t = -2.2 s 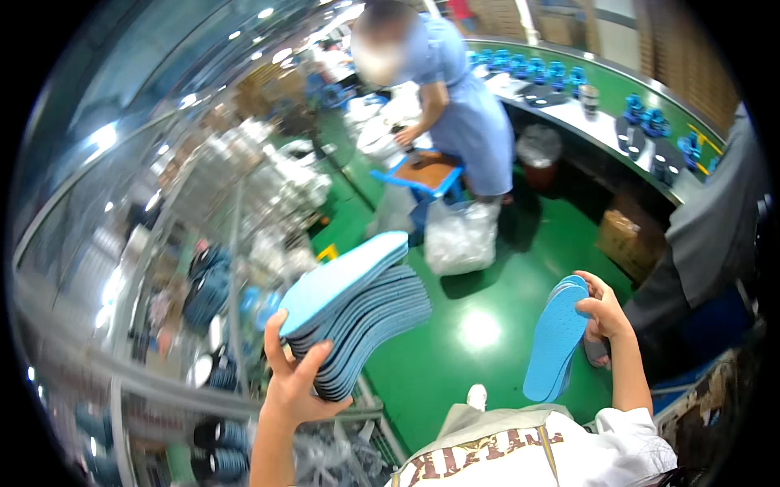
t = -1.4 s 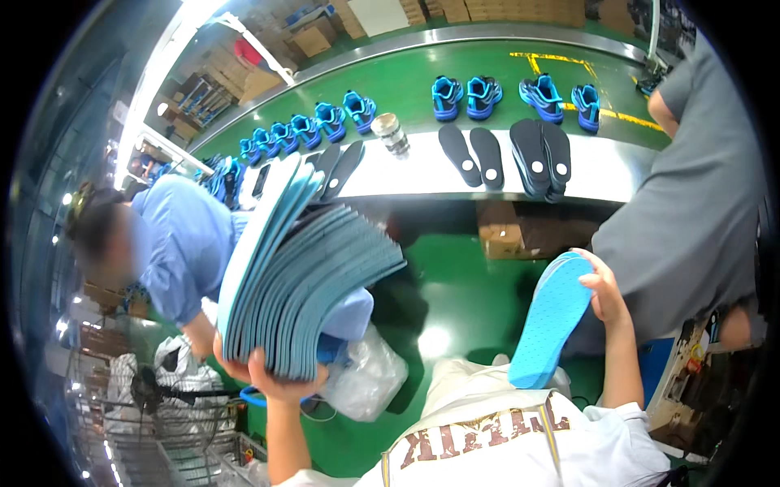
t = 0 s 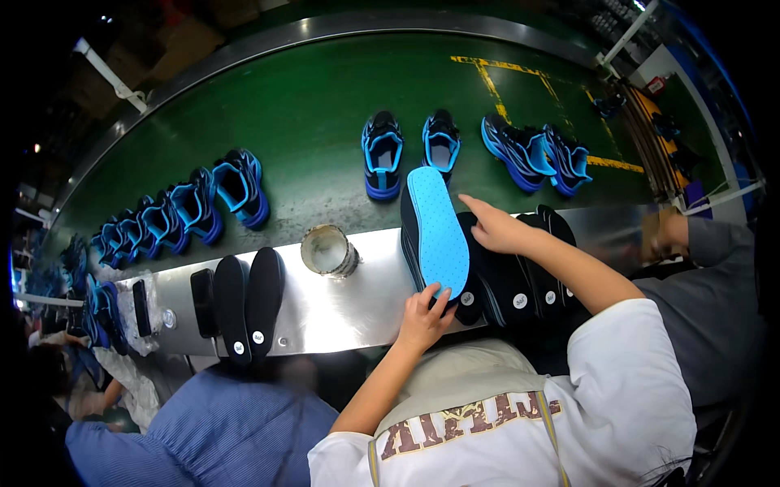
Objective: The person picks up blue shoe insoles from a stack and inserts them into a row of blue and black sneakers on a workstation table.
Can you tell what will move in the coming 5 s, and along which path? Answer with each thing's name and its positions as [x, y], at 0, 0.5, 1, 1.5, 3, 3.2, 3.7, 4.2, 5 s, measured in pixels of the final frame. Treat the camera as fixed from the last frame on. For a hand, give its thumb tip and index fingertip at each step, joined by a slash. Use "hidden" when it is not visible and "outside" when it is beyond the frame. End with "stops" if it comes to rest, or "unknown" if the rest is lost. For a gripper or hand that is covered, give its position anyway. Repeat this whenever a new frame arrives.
thick stack of blue and black insoles: [430, 240] [432, 247] [438, 245] [447, 250] [483, 270] [476, 252] [481, 265] [485, 254] [484, 253]
thin stack of blue and black insoles: [502, 278] [502, 278] [502, 278] [502, 278] [524, 260] [524, 260] [531, 261] [532, 259] [541, 256]
small bunch of blue and black insoles: [438, 231] [435, 237] [536, 244] [499, 266] [514, 262] [513, 262] [518, 262] [520, 265] [527, 264]
left hand: [450, 309]/[450, 291] [433, 275]/[408, 258] [435, 215]/[422, 232] [438, 225]/[407, 240] [474, 239]/[440, 245] [456, 244]/[455, 238] [470, 257]/[448, 237] [435, 231]/[454, 223] [481, 238]/[447, 236]
right hand: [471, 239]/[463, 199] [469, 257]/[453, 254] [546, 198]/[535, 189] [506, 230]/[502, 221] [533, 232]/[509, 243] [532, 233]/[509, 245] [537, 235]/[516, 241] [538, 239]/[520, 246] [545, 237]/[528, 242]

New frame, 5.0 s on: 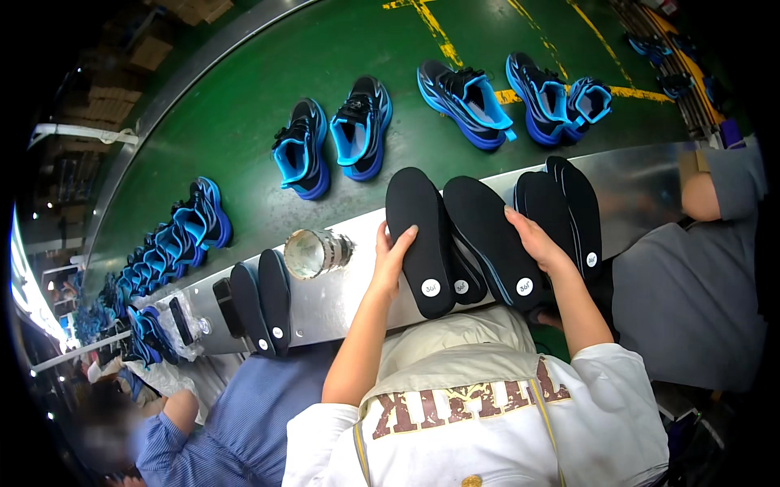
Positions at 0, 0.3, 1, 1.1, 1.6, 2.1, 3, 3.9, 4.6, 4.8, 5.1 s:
thick stack of blue and black insoles: [422, 243] [423, 241] [436, 235] [438, 233] [472, 244] [472, 220] stops
thin stack of blue and black insoles: [491, 245] [496, 243] [497, 239] [499, 238] [515, 240] [514, 211] stops
small bunch of blue and black insoles: [494, 241] [496, 239] [492, 237] [495, 237] [512, 237] [509, 215] hidden hidden hidden hidden hidden
blue and black sneaker: [301, 149] [301, 149] [301, 149] [301, 149] [301, 149] [301, 149] [386, 131] [379, 131] [385, 134] stops
black insole with blue underside: hidden hidden hidden hidden [472, 243] [457, 232] [407, 120] [380, 129] [389, 139] [387, 135] hidden
left hand: [414, 228]/[392, 220] [413, 222]/[392, 226] [444, 239]/[463, 235] [441, 238]/[461, 240] [433, 193]/[431, 185] [323, 188]/[310, 147] [361, 99]/[363, 110] [361, 106]/[364, 114] [358, 102]/[360, 106] [355, 103]/[339, 96] [364, 103]/[358, 102]
right hand: [508, 211]/[497, 211] [512, 210]/[499, 212] [515, 224]/[493, 226] [516, 225]/[497, 224] [519, 209]/[510, 196] [491, 279]/[497, 251] [448, 155]/[451, 148] [401, 146]/[405, 145] [408, 159]/[408, 155] [413, 160]/[414, 164] [387, 155]/[383, 142]

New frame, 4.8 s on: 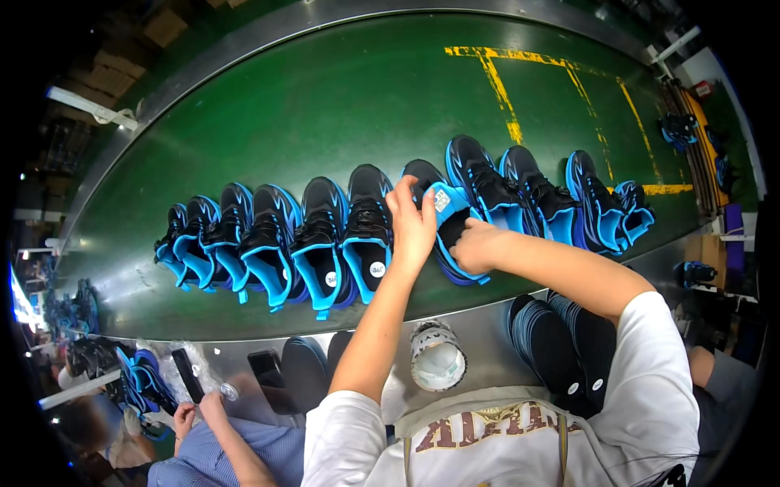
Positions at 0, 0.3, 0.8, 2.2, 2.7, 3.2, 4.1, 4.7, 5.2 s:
blue and black sneaker: [485, 191] [485, 191] [485, 191] [485, 191] [485, 191] [485, 191] [524, 227] [511, 223] [512, 229]
blue and black sneaker: [540, 198] [540, 198] [540, 198] [540, 198] [553, 184] stops
black insole with blue underside: [452, 231] hidden hidden [467, 247] stops
black insole with blue underside: hidden hidden hidden hidden [594, 316] [604, 320] [560, 256] [517, 236] [520, 240]
left hand: [432, 193]/[410, 175] [444, 197]/[430, 189] [445, 201]/[436, 191] [439, 220]/[431, 186] [438, 208]/[433, 199] [404, 206]/[397, 213] [525, 186]/[513, 192] [517, 198]/[508, 202] [519, 205]/[499, 201]
right hand: [472, 262]/[468, 260] [440, 244]/[433, 224] [426, 233]/[425, 222] [474, 294]/[472, 258] [574, 228]/[583, 204] [607, 354]/[627, 320] [572, 255]/[571, 256] [527, 252]/[527, 248] [539, 269]/[539, 265]

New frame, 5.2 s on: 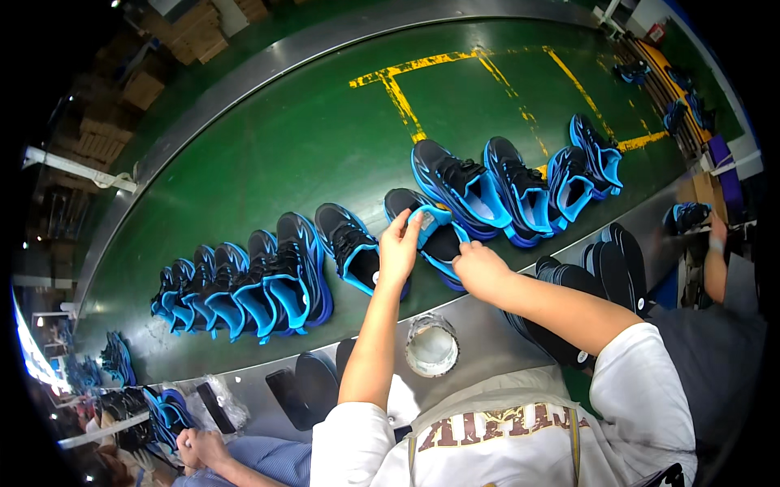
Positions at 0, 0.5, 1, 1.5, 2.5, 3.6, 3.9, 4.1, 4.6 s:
blue and black sneaker: [430, 237] [426, 236] [423, 238] [425, 240] [421, 227] stops
blue and black sneaker: [459, 189] [459, 189] [459, 189] [459, 189] [457, 188] [513, 170] stops
blue and black sneaker: [517, 191] [517, 191] [517, 191] [517, 191] [514, 184] [547, 169] stops
glass jar: [430, 346] [430, 346] [430, 346] [430, 346] [430, 346] [472, 320] [471, 319] [477, 316] [555, 323]
black insole with blue underside: hidden hidden hidden hidden [576, 300] [576, 300] [576, 300] [585, 297] [622, 288]
left hand: [418, 215]/[409, 215] [410, 217]/[402, 215] [409, 221]/[402, 220] [411, 221]/[404, 208] [402, 213]/[392, 203] [496, 328]/[492, 315] [504, 327]/[506, 308] [503, 325]/[508, 313] [543, 259]/[538, 233]
right hand: [461, 271]/[462, 267] [446, 260]/[445, 253] [450, 268]/[448, 261] [451, 295]/[471, 288] [487, 238]/[489, 224] [583, 329]/[587, 301] [588, 331]/[597, 302] [589, 331]/[600, 300] [627, 323]/[637, 297]

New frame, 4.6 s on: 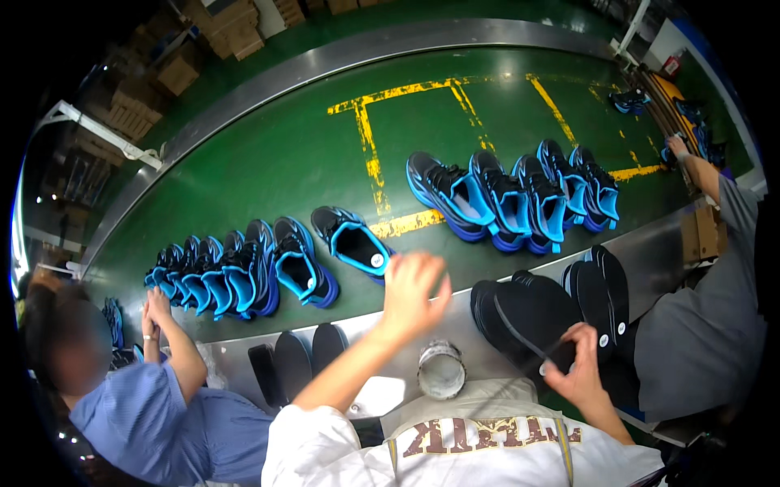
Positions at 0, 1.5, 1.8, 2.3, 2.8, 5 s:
blue and black sneaker: [448, 197] [437, 220] [439, 222] [445, 223] [439, 217] [436, 219]
black insole with blue underside: [530, 325] [451, 225] stops
left hand: [449, 284]/[442, 258] [431, 198]/[423, 199] [430, 198]/[427, 201] [433, 200]/[420, 193] [443, 218]/[429, 201] [496, 174]/[488, 174]
right hand: [551, 366]/[565, 339] [464, 246]/[464, 243] [456, 243]/[458, 242] [463, 249]/[465, 246] [463, 264]/[468, 250] [531, 220]/[529, 221]

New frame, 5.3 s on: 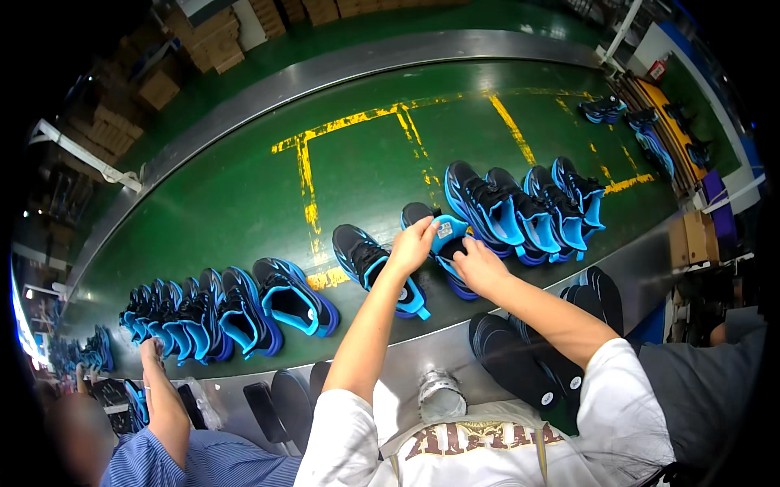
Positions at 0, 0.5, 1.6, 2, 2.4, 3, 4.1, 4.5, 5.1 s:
blue and black sneaker: [446, 248] [446, 249] [455, 252] [450, 251] [444, 258] [423, 247] [417, 244] stops
blue and black sneaker: [483, 206] [483, 206] [483, 206] [483, 206] [483, 206] [483, 206] [487, 235] [479, 236] [479, 235]
black insole with blue underside: [455, 253] [453, 255] [461, 258] [464, 262] [462, 270] [435, 252] stops
black insole with blue underside: [514, 358] [514, 358] [514, 358] [514, 358] [514, 358] [544, 332] [518, 239] [498, 241] [491, 240]
left hand: [436, 223]/[430, 218] [440, 224]/[438, 226] [442, 227]/[438, 215] [455, 250]/[447, 227] [440, 257]/[433, 245] [404, 230]/[403, 223] [486, 206]/[472, 223] [488, 207]/[479, 216] [491, 212]/[484, 221]
right hand: [458, 269]/[464, 258] [464, 268]/[466, 267] [467, 275]/[464, 268] [473, 292]/[478, 281] [483, 311]/[480, 298] [533, 343]/[534, 318] [528, 266]/[530, 264] [502, 269]/[507, 252] [493, 254]/[493, 252]

